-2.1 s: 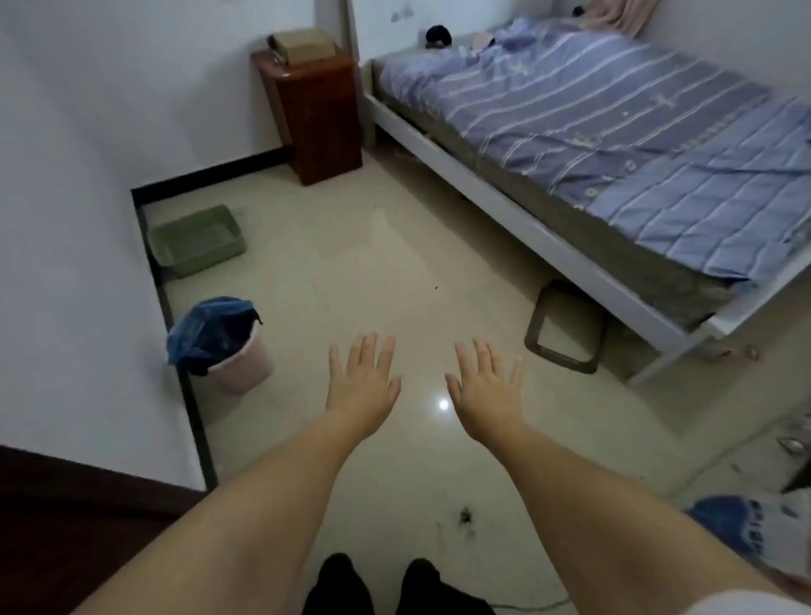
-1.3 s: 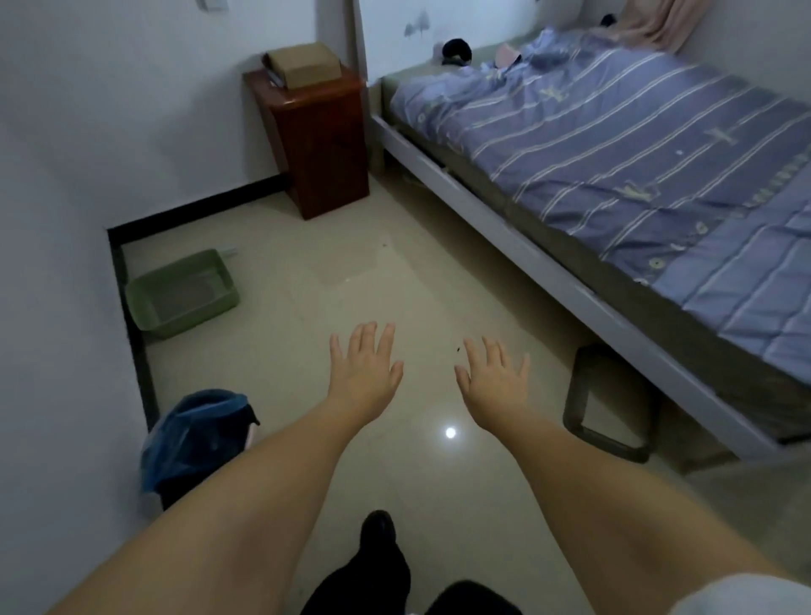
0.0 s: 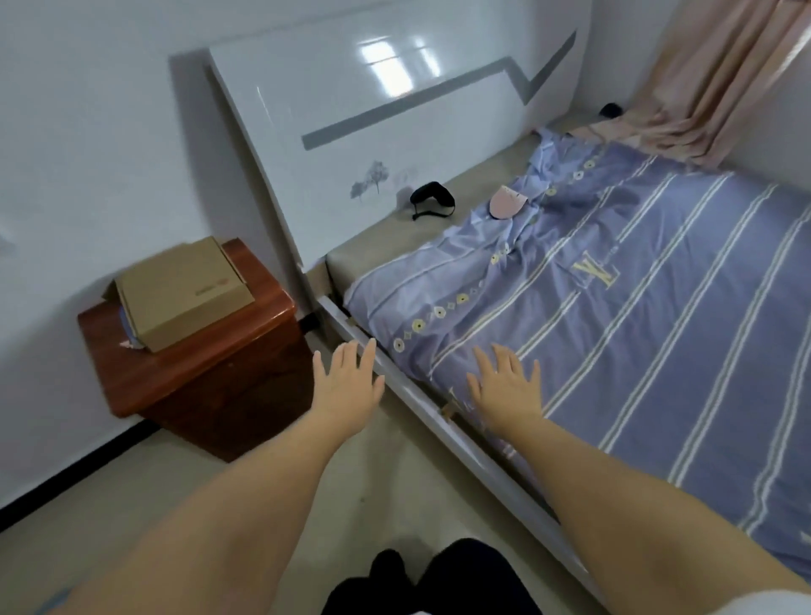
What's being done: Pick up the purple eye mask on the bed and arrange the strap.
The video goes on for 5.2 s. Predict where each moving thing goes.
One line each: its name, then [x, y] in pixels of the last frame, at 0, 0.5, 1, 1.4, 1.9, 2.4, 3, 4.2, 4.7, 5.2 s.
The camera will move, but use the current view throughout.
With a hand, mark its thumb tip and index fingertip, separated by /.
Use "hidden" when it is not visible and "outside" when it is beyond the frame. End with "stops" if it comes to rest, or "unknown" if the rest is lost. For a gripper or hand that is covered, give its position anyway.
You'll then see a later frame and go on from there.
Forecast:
purple eye mask: [432, 195] [432, 195] [432, 195] [435, 199] [433, 186] [435, 155] [344, 188] [389, 100] [408, 96] [392, 127]
left hand: [380, 375]/[367, 337] [409, 239]/[400, 222] [427, 227]/[430, 214] [438, 227]/[431, 235] [438, 180]/[442, 188] [417, 199]/[409, 216] [319, 150]/[336, 162] [384, 140]/[385, 150] [385, 174]/[396, 195] [360, 141]/[377, 142]
right hand: [472, 372]/[479, 346] [459, 242]/[463, 231] [445, 255]/[451, 250] [444, 261]/[451, 256] [455, 213]/[434, 229] [450, 157]/[423, 166] [345, 174]/[335, 163] [390, 89]/[382, 96] [414, 94]/[414, 91] [397, 133]/[396, 132]

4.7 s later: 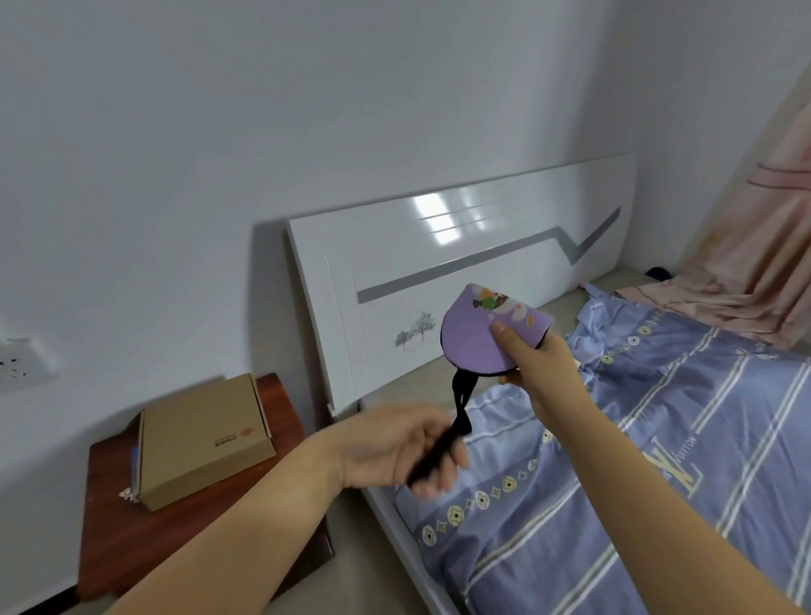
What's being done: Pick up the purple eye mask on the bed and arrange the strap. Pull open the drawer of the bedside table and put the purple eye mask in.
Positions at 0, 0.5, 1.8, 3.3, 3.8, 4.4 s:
purple eye mask: [489, 330] [466, 355] [415, 443] [303, 521] [319, 537] [324, 588]
pink eye mask: [559, 363] [559, 363] [559, 363] [207, 455] [234, 586] [247, 595]
wooden bedside table drawer: hidden hidden hidden [227, 545] [234, 548] [245, 579]
left hand: [457, 421]/[470, 456] [434, 386]/[456, 402] [375, 417]/[388, 394] [137, 602]/[132, 586] outside outside
right hand: [494, 323]/[494, 321] [468, 352]/[466, 347] [417, 403]/[404, 417] [310, 499]/[319, 488] [320, 519]/[326, 504] [330, 567]/[334, 561]

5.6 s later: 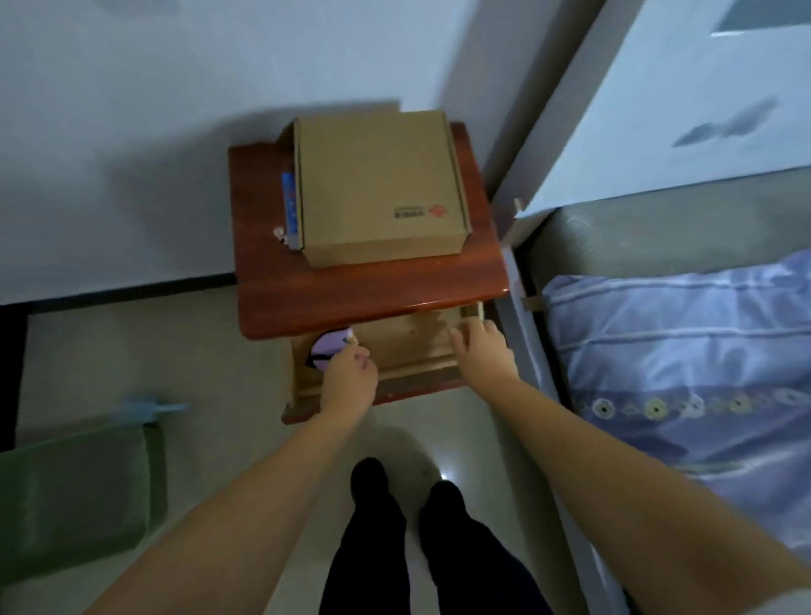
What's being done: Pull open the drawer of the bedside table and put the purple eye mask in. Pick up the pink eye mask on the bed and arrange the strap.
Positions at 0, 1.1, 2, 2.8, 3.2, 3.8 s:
left hand: [367, 359]/[369, 357] outside outside unknown
right hand: [453, 327]/[460, 325] [807, 350]/[803, 341] outside unknown

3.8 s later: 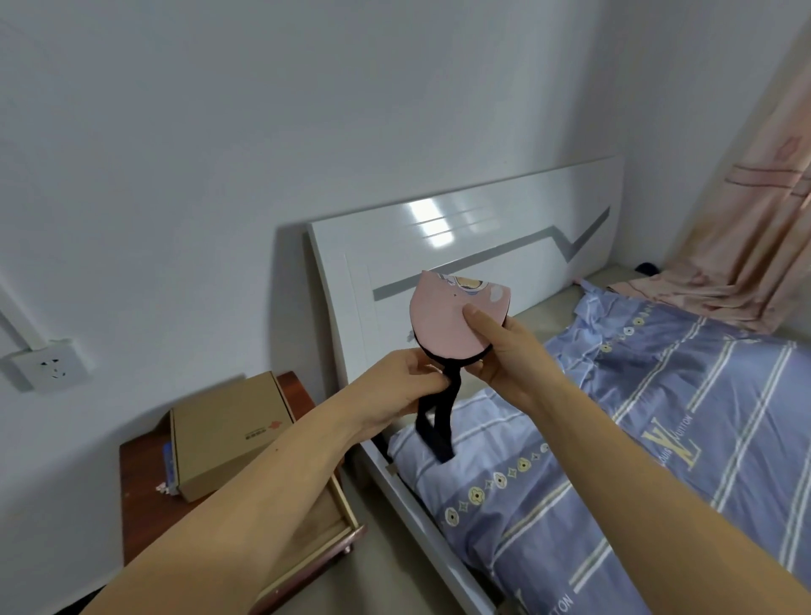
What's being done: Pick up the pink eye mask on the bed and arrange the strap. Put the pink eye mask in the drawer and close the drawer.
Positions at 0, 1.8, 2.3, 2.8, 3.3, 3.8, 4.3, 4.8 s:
wooden bedside table drawer: [314, 539] [314, 539] [314, 539] [314, 539] [314, 539] [314, 539] [271, 551] [260, 521]
left hand: [450, 380]/[461, 374] [443, 406]/[464, 400] [350, 408]/[387, 387] [263, 517]/[265, 510] [268, 544]/[271, 542] [257, 604]/[269, 601] outside/[214, 604] [203, 552]/[202, 543]
right hand: [464, 307]/[449, 306] [423, 349]/[417, 361] [414, 381]/[395, 388] [308, 491]/[300, 490] [302, 518]/[299, 517] [317, 547]/[311, 557] [336, 546]/[334, 537] [313, 503]/[311, 485]

